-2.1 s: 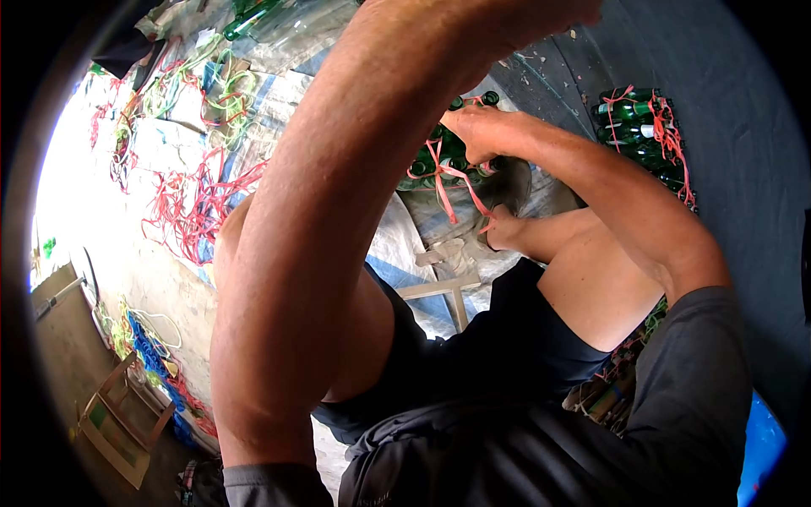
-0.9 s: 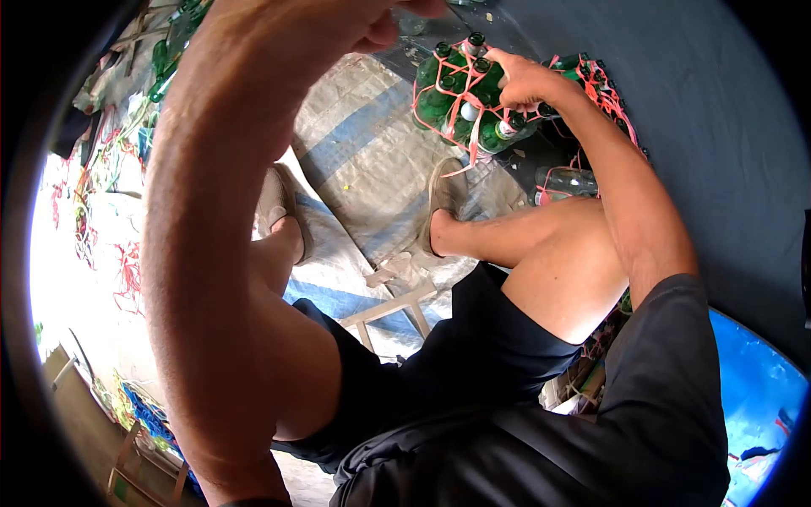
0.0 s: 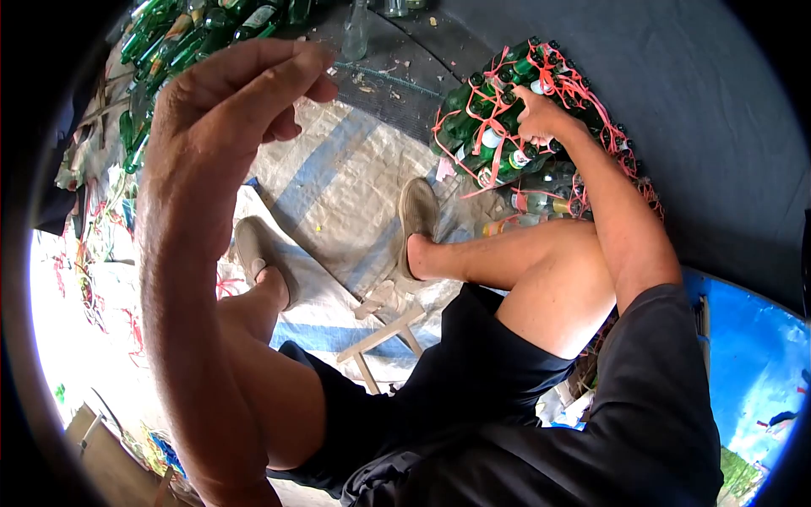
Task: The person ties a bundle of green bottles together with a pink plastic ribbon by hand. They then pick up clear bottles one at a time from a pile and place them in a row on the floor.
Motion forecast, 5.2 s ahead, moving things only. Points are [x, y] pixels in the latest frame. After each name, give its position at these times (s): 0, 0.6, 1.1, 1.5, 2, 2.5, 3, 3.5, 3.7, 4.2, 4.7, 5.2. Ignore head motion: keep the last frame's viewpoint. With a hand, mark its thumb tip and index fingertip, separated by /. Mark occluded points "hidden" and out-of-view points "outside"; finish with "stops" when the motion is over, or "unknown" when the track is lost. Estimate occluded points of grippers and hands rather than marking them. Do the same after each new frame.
left hand: [315, 61]/[324, 61] [326, 55]/[333, 59] [321, 50]/[331, 59] [299, 54]/[313, 63] [273, 64]/[288, 72] [233, 75]/[256, 72] [126, 97]/[155, 85] [97, 140]/[120, 121] [83, 166]/[104, 142] [81, 221]/[98, 194] [77, 230]/[95, 203] [76, 247]/[90, 221]
right hand: [531, 135]/[514, 92] [535, 139]/[524, 98] [540, 138]/[536, 96] [538, 139]/[534, 95] [535, 141]/[530, 96] [537, 110]/[532, 88] [483, 58]/[483, 37] [547, 171]/[550, 123] [555, 253]/[558, 227] [564, 255]/[569, 241] stops

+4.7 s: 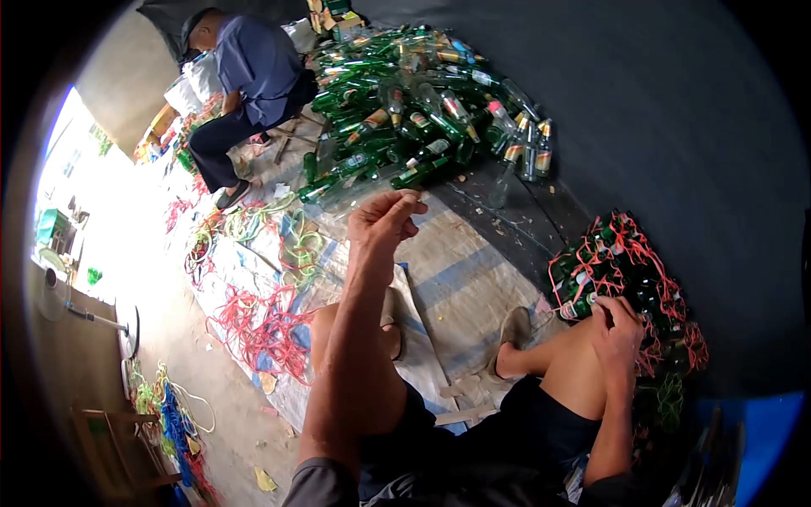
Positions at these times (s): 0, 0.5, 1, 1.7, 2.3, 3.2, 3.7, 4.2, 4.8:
left hand: [411, 196]/[416, 195] [408, 200]/[414, 199] [410, 202]/[417, 201] [423, 207]/[429, 206] [709, 470]/[712, 453] [671, 458]/[673, 454] [535, 334]/[528, 335] [536, 367]/[535, 373] [536, 353]/[536, 358]

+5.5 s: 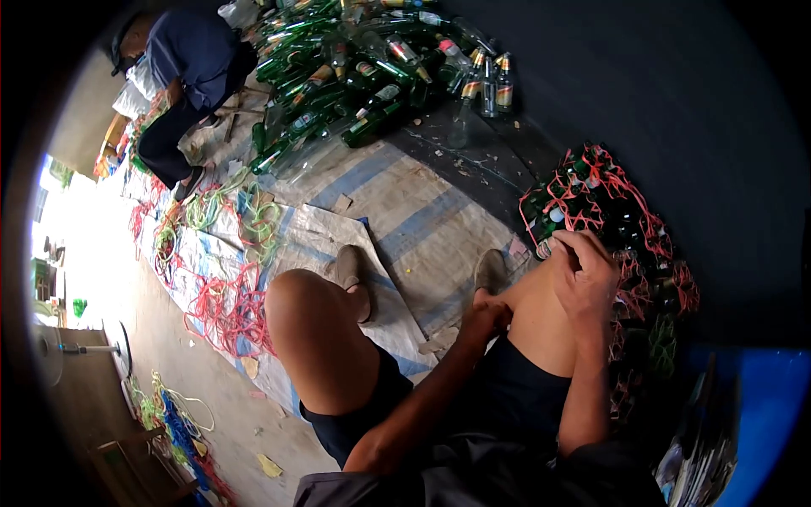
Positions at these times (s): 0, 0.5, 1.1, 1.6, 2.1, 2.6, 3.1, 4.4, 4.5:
left hand: [500, 303]/[505, 308] [456, 210]/[463, 217] [354, 177]/[360, 181] [333, 182]/[340, 183] [318, 186]/[324, 186] [287, 192]/[295, 195] [282, 185]/[290, 187] [382, 259]/[374, 261] [381, 260]/[374, 262]
right hand: [558, 241]/[561, 233] [563, 243]/[566, 236] [553, 241]/[555, 234] [545, 239]/[545, 231] [533, 238]/[534, 230] [497, 241]/[497, 232] [470, 260]/[466, 251] [453, 106]/[465, 103] [453, 104]/[464, 106]

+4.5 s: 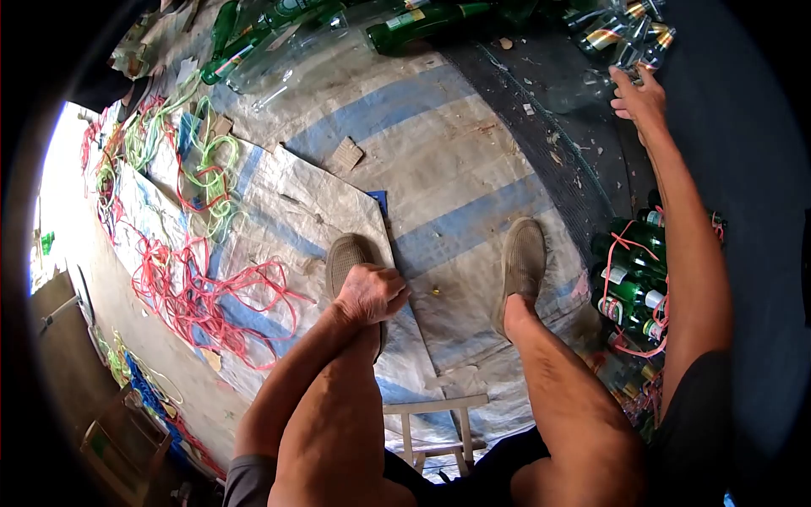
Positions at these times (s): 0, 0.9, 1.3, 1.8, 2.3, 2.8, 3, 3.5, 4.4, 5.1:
clear unlabelled glass bottle: [580, 91] [423, 89] [416, 95] [396, 116] [386, 133] stops
clear bottle with pink label: outside outside outside outside outside outside outside outside outside [632, 4]
right hand: [610, 67]/[618, 76] [420, 59]/[447, 57] [404, 70]/[434, 65] [380, 98]/[411, 93] [366, 119]/[389, 106] [378, 134]/[392, 101] [391, 140]/[400, 100] [551, 71]/[555, 64] outside/[621, 1] [653, 32]/[656, 38]

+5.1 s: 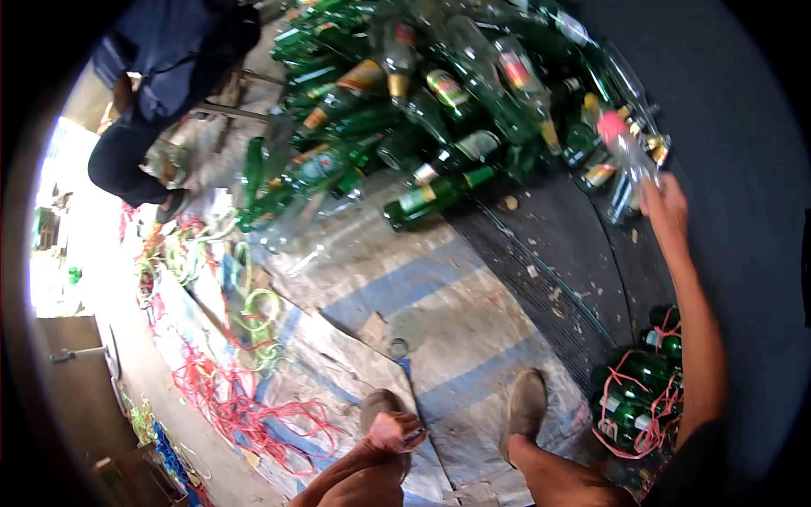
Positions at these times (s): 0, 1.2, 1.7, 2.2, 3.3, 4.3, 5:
clear bottle with gold neck foil and red label: [523, 82] [523, 82] [523, 82] [523, 82] [536, 83] [489, 309] [447, 326]
right hand: [644, 180]/[647, 182] [524, 272]/[526, 258] [552, 268]/[557, 261] [554, 164]/[569, 156] [577, 121]/[570, 138] [521, 311]/[540, 312] [455, 333]/[474, 329]

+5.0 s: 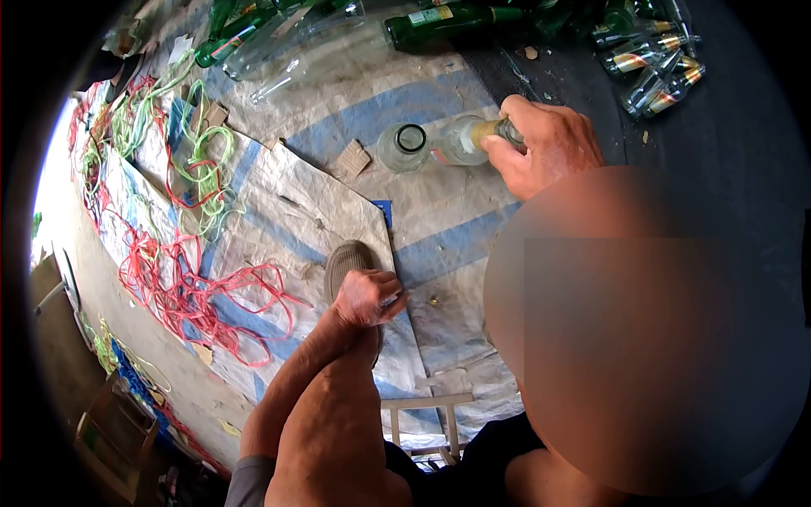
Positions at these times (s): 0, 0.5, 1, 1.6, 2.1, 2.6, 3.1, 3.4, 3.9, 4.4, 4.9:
clear unlabelled glass bottle: outside outside outside outside outside outside outside outside outside [561, 142] [522, 152]
right hand: [494, 134]/[522, 134] [481, 139]/[506, 134] [476, 141]/[504, 135] [472, 143]/[500, 127] [488, 136]/[514, 115] outside outside outside [685, 43]/[664, 38] [617, 165]/[613, 179] [557, 153]/[578, 162]

